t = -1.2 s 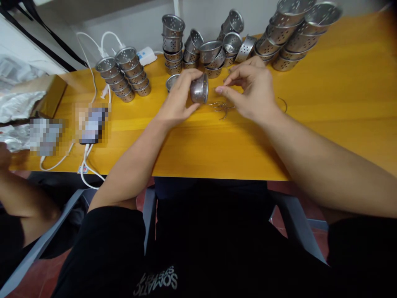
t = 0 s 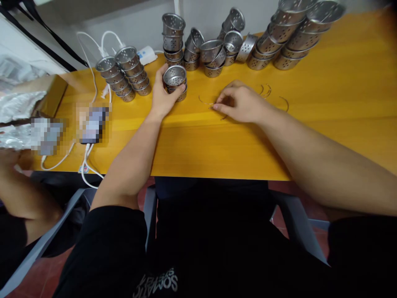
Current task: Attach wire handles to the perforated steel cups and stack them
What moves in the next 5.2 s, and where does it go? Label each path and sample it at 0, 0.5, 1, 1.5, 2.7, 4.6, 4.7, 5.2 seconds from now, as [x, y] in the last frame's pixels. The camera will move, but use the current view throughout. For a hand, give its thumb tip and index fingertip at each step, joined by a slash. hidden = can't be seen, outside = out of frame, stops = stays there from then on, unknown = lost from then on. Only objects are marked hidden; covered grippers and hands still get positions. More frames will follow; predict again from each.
perforated steel cup: [211, 50] [211, 50] [211, 50] [210, 51] [199, 84] hidden [166, 64] [174, 71]
left hand: [182, 85]/[172, 59] [189, 86]/[189, 79] [183, 90]/[168, 57] [183, 90]/[167, 59] [200, 100]/[200, 66] unknown
right hand: [207, 112]/[217, 106] [206, 111]/[217, 107] [212, 92]/[215, 72] [215, 64]/[213, 51] [194, 103]/[191, 79] [201, 109]/[208, 103] stops

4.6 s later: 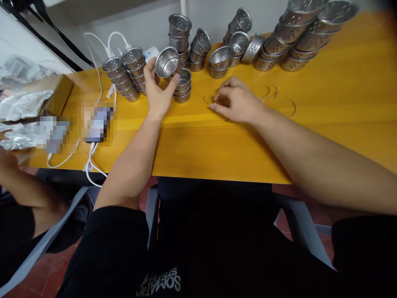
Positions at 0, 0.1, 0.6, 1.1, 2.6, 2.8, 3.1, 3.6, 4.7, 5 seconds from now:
perforated steel cup: [184, 80] [184, 80] [184, 80] [184, 80] hidden [171, 75] stops
short stack of perforated steel cups: [182, 94] [182, 94] [182, 94] [182, 94] hidden [174, 84] stops
perforated steel cup: hidden [171, 65] [179, 72] [178, 72] hidden [169, 63] stops
perforated steel cup: [221, 58] [221, 58] [221, 58] [221, 58] [221, 58] [218, 60] [220, 59] [202, 83] [201, 94] [201, 97]
right hand: [205, 110]/[212, 104] [205, 109]/[211, 104] [204, 112]/[211, 105] [203, 111]/[210, 105] [216, 88]/[216, 68] [218, 79]/[213, 57] [226, 68]/[219, 67] [201, 104]/[197, 97] [202, 114]/[197, 105] [197, 117]/[197, 109]

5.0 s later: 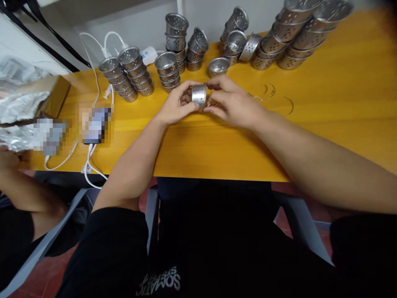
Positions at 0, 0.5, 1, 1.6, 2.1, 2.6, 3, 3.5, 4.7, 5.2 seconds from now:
perforated steel cup: [168, 74] [168, 74] [168, 74] [168, 74] [168, 74] [168, 74] [194, 91] [198, 94] [172, 77] [159, 73]
short stack of perforated steel cups: [171, 84] [171, 84] [171, 84] [171, 84] [171, 84] [171, 84] [194, 101] [199, 104] [174, 87] [162, 84]
perforated steel cup: [166, 63] [166, 63] [166, 63] [166, 63] [166, 63] [166, 63] [194, 82] [198, 84] [170, 70] [157, 66]
perforated steel cup: [199, 96] [200, 99] [175, 63] [162, 57] [164, 53] [171, 62] [194, 68] [198, 72] [167, 59] [154, 55]
left hand: [200, 106]/[200, 90] [201, 113]/[200, 93] [187, 81]/[182, 54] [173, 68]/[160, 53] [172, 66]/[170, 53] [209, 81]/[203, 56] [194, 86]/[190, 54] [197, 92]/[191, 53] [185, 85]/[176, 70] [198, 93]/[195, 79]
right hand: [195, 117]/[196, 108] [198, 119]/[203, 113] [208, 108]/[209, 102] [209, 109]/[207, 107] [207, 111]/[208, 106] [208, 112]/[210, 107] [205, 97]/[203, 61] [200, 103]/[195, 65] [202, 113]/[200, 70] [200, 115]/[196, 84]

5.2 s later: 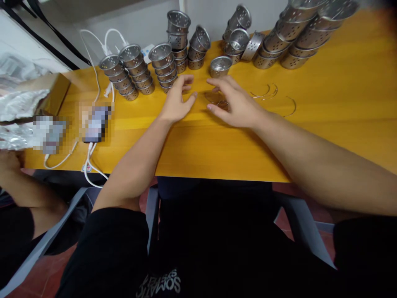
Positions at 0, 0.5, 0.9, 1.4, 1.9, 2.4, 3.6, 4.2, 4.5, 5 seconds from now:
perforated steel cup: [220, 67] [220, 67] [220, 67] [220, 67] [228, 68] [220, 73] [195, 90] [199, 92] [200, 94] [198, 96]
left hand: [199, 91]/[196, 78] [183, 96]/[182, 84] [186, 97]/[186, 87] [191, 103]/[192, 94] [191, 104]/[193, 95] [199, 98]/[195, 89] [191, 73]/[195, 85] [197, 91]/[200, 82] [200, 94]/[201, 84] [205, 101]/[195, 89]
right hand: [202, 114]/[198, 83] [203, 112]/[199, 86] [210, 105]/[209, 89] [215, 90]/[215, 68] [214, 92]/[215, 75] [213, 94]/[213, 92] [199, 109]/[196, 76] [198, 109]/[201, 101] [202, 111]/[206, 104] [204, 112]/[206, 106]

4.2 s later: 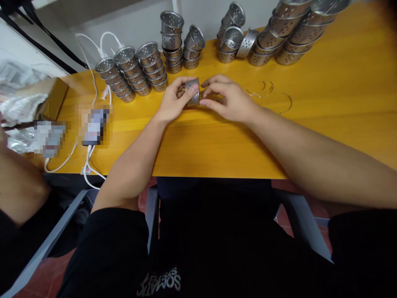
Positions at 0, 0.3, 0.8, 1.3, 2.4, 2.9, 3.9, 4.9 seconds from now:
perforated steel cup: [192, 92] [194, 94] [192, 97] [185, 94] [183, 93] [183, 93] [186, 95] [194, 106]
perforated steel cup: [233, 38] [233, 38] [233, 38] [233, 38] [233, 38] [233, 38] [226, 56] [220, 66]
perforated steel cup: [227, 55] [227, 55] [227, 55] [227, 55] [227, 55] [227, 55] [218, 70] [214, 84]
bunch of curved wire handles: [218, 104] [218, 104] [218, 104] [218, 104] [227, 106] [243, 107] stops
left hand: [193, 90]/[196, 82] [196, 93]/[197, 83] [201, 100]/[192, 89] [194, 104]/[183, 83] [192, 103]/[182, 86] [193, 104]/[182, 85] [196, 106]/[186, 84] [201, 98]/[194, 78]
right hand: [194, 109]/[197, 101] [198, 111]/[202, 104] [200, 111]/[202, 106] [217, 106]/[226, 97] [230, 104]/[230, 100] [246, 83]/[239, 80] [223, 74]/[220, 73] [213, 82]/[213, 87]

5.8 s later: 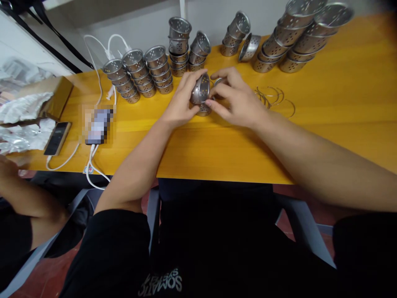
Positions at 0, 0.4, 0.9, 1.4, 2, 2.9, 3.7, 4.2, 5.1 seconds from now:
perforated steel cup: [200, 89] [202, 91] [197, 89] [200, 91] [203, 97] [201, 94] hidden hidden hidden
perforated steel cup: [219, 84] [219, 84] [219, 84] [219, 84] [219, 84] [219, 84] [203, 88] [203, 91] [205, 90]
left hand: [206, 108]/[209, 71] [209, 108]/[212, 74] [207, 108]/[201, 76] [200, 109]/[196, 75] [206, 112]/[202, 85] [205, 110]/[201, 82] [207, 108]/[205, 67] [208, 109]/[209, 74] [209, 107]/[213, 75]
right hand: [202, 106]/[194, 96] [200, 111]/[194, 90] [214, 96]/[211, 93] [238, 98]/[240, 98] [222, 96]/[216, 90] [206, 101]/[200, 89] [207, 104]/[198, 103] [200, 113]/[193, 99] [206, 104]/[215, 99]

